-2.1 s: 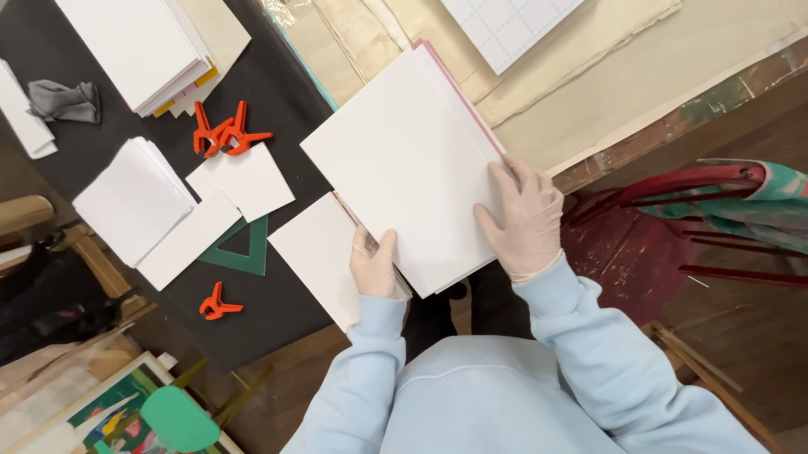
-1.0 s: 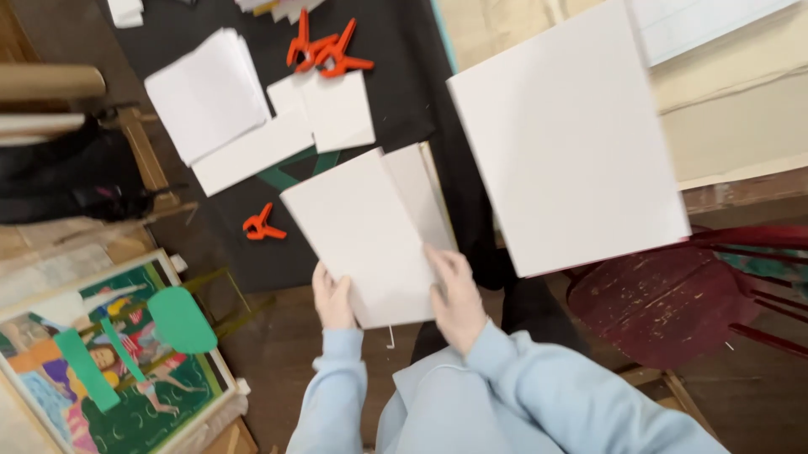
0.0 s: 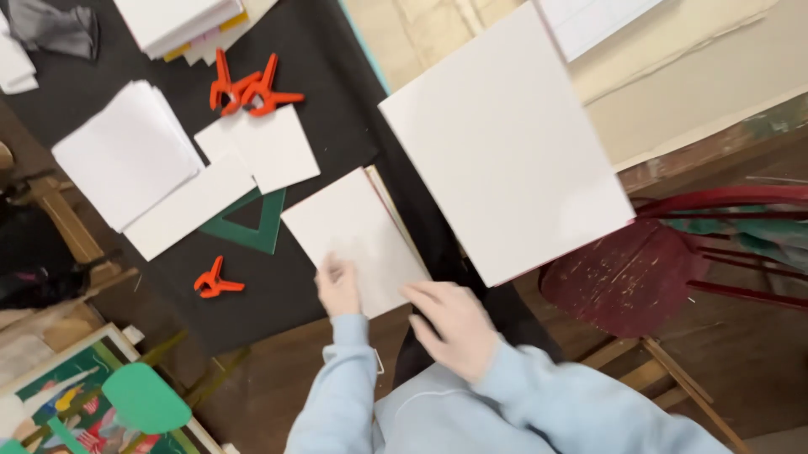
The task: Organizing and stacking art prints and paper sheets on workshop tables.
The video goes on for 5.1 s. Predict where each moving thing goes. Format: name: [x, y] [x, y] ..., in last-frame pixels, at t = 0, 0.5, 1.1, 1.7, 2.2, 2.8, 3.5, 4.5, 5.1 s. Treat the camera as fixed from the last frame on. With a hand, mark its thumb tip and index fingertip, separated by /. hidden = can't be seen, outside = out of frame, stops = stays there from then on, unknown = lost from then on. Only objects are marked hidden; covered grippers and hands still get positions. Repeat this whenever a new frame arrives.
white print bundle with red edge: [508, 145] [466, 146] [459, 156] [423, 200] [358, 245] hidden hidden hidden hidden
thick stack of white prints: [384, 202] [384, 202] [384, 202] [384, 202] [384, 202] [307, 249] [300, 254] [279, 279] [289, 276]
left hand: [354, 261]/[335, 250] [460, 215]/[432, 200] [455, 215]/[431, 194] [391, 264]/[360, 240] [326, 291]/[312, 276] [329, 270]/[311, 262] [320, 276]/[310, 260] [270, 275]/[255, 252] [262, 268]/[274, 253]
right hand: [428, 302]/[417, 269] [582, 181]/[625, 123] [591, 176]/[612, 129] [531, 230]/[535, 179] [399, 268]/[392, 240] [383, 256]/[402, 225] [362, 265]/[386, 228] [338, 236]/[337, 222] [357, 220]/[344, 219]

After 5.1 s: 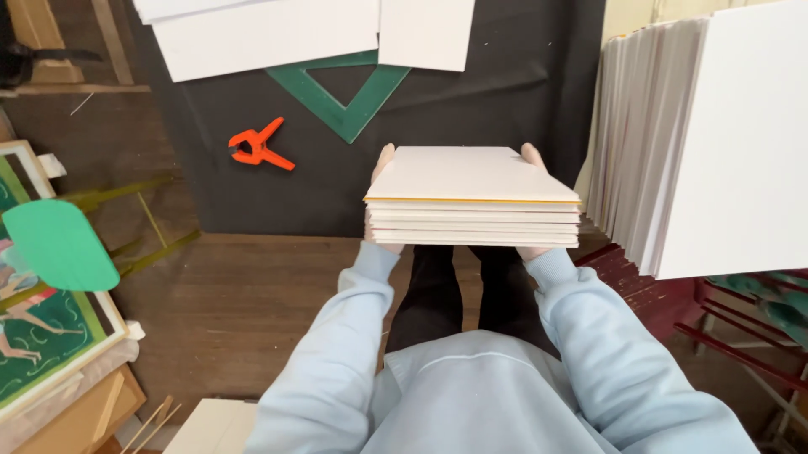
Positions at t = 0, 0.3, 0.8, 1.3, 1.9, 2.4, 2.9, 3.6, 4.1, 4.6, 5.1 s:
thick stack of white prints: [471, 198] [469, 189] [458, 193] [450, 173] [448, 170] [458, 180] [473, 165] stops
left hand: [386, 169]/[401, 156] [403, 177]/[400, 158] [418, 213]/[400, 183] [420, 201]/[401, 176] [422, 196]/[401, 174] [420, 202]/[397, 180] [427, 182]/[394, 157] outside outside outside outside
right hand: [539, 162]/[514, 153] [520, 178]/[523, 151] [493, 223]/[515, 195] [492, 204]/[513, 174] [496, 202]/[516, 169] [505, 212]/[527, 179] [505, 192]/[540, 158] outside outside outside outside

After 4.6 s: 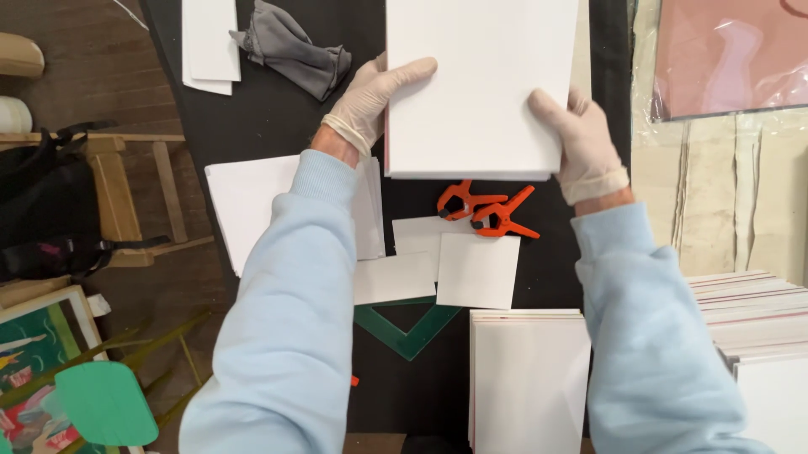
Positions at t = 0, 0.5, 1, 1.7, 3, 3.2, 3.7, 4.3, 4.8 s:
stack of prints with yellow and purple edges: [477, 86] [487, 112] [447, 235] [536, 75] [534, 92] stops
left hand: [428, 69]/[412, 47] [441, 158]/[413, 106] [485, 252]/[504, 195] [476, 103]/[441, 31] [451, 135]/[405, 56] [453, 136]/[400, 55] [445, 141]/[403, 65] [451, 154]/[403, 68] [450, 150]/[397, 63]
right hand: [533, 97]/[541, 88] [549, 216]/[585, 158] [536, 270]/[541, 150] [573, 117]/[589, 76] [519, 144]/[548, 93] [526, 149]/[548, 103] [528, 146]/[548, 107] [526, 157]/[551, 118] [529, 159]/[561, 114]

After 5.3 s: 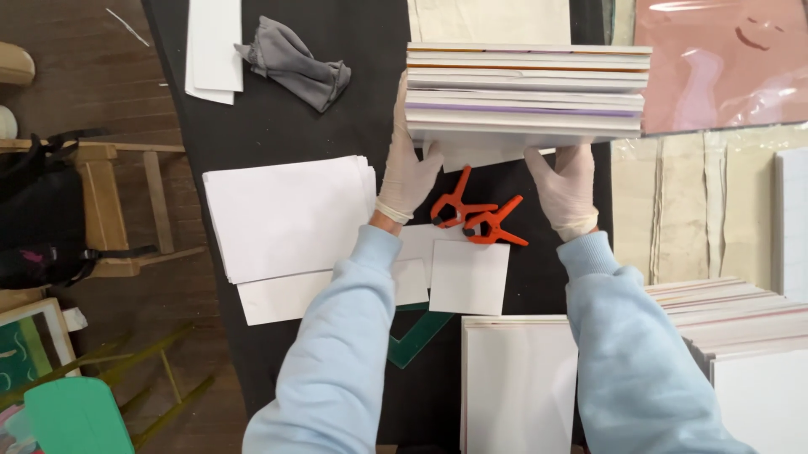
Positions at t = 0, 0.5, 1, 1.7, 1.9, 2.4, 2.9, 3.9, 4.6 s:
stack of prints with yellow and purple edges: [525, 96] [526, 95] [539, 278] [560, 408] [551, 398] [547, 398] [544, 398] [545, 405] [545, 405]
green set square: [414, 334] [414, 334] [414, 334] [414, 334] [414, 334] [414, 334] [414, 334] [404, 327] [382, 313]
long white card strip: [280, 299] [280, 299] [280, 299] [280, 299] [280, 299] [280, 299] [280, 299] [337, 354] [366, 425]
left hand: [439, 144]/[410, 74] [439, 134]/[414, 72] [470, 320]/[440, 258] outside/[473, 425] [496, 452]/[465, 419] [492, 448]/[462, 414] [500, 451]/[447, 410] [421, 350]/[376, 331] [347, 391]/[316, 382]
right hand: [527, 157]/[554, 115] [541, 142]/[561, 113] [622, 339]/[628, 280] outside/[594, 433] [575, 453]/[583, 424] [570, 448]/[577, 419] [586, 437]/[589, 407] [610, 433]/[589, 410] [608, 430]/[582, 407]

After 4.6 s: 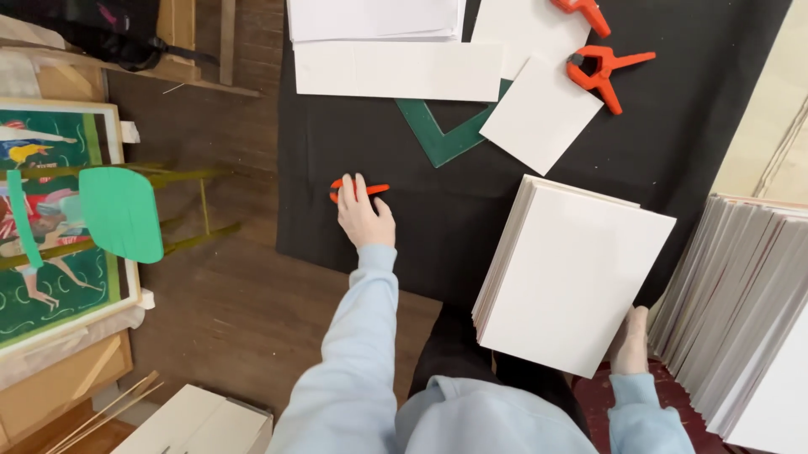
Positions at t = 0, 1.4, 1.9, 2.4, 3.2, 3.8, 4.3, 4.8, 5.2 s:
thick stack of white prints: [571, 275] [558, 278] [583, 267] [578, 269] [551, 271] [353, 232] [339, 232] stops
stack of prints with yellow and purple edges: [577, 280] [559, 281] hidden hidden hidden hidden hidden hidden hidden
orange spring clamp: [356, 192] [500, 25] stops
left hand: [380, 200]/[354, 177] [512, 272]/[480, 230] [523, 313]/[475, 269] [520, 308]/[481, 264] [486, 316]/[458, 271] [317, 264]/[312, 237] [308, 261]/[304, 236] [335, 251]/[314, 218] [792, 418]/[763, 363]
right hand: [645, 307]/[615, 294] [626, 303]/[613, 286] [611, 302]/[611, 295] [608, 302]/[610, 293] [576, 304]/[584, 292] [379, 252]/[414, 230] [365, 246]/[406, 224] [474, 347]/[483, 306] outside

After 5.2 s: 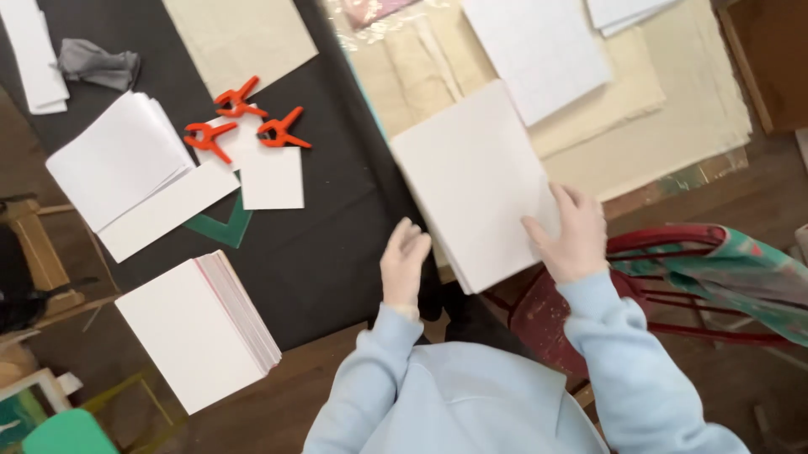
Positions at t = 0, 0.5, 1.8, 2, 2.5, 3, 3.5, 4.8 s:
bundle of white prints: [473, 183] [480, 180] [334, 270] [348, 264] [355, 249] [395, 224] [395, 224] hidden
white print bundle with purple edge: hidden hidden [486, 181] [486, 181] [486, 181] [473, 183] [464, 185] [345, 256]
left hand: [425, 241]/[413, 222] [451, 222]/[429, 209] [313, 312]/[297, 298] [320, 300]/[308, 286] [335, 278]/[316, 273] [450, 233]/[430, 221] [445, 233]/[426, 218] [323, 287]/[310, 274]
right hand: [528, 221]/[553, 187] [545, 202]/[565, 166] [404, 310]/[397, 265] [393, 286]/[391, 255] [398, 296]/[397, 268] [539, 211]/[563, 172] [534, 207]/[549, 174] [386, 270]/[392, 244]

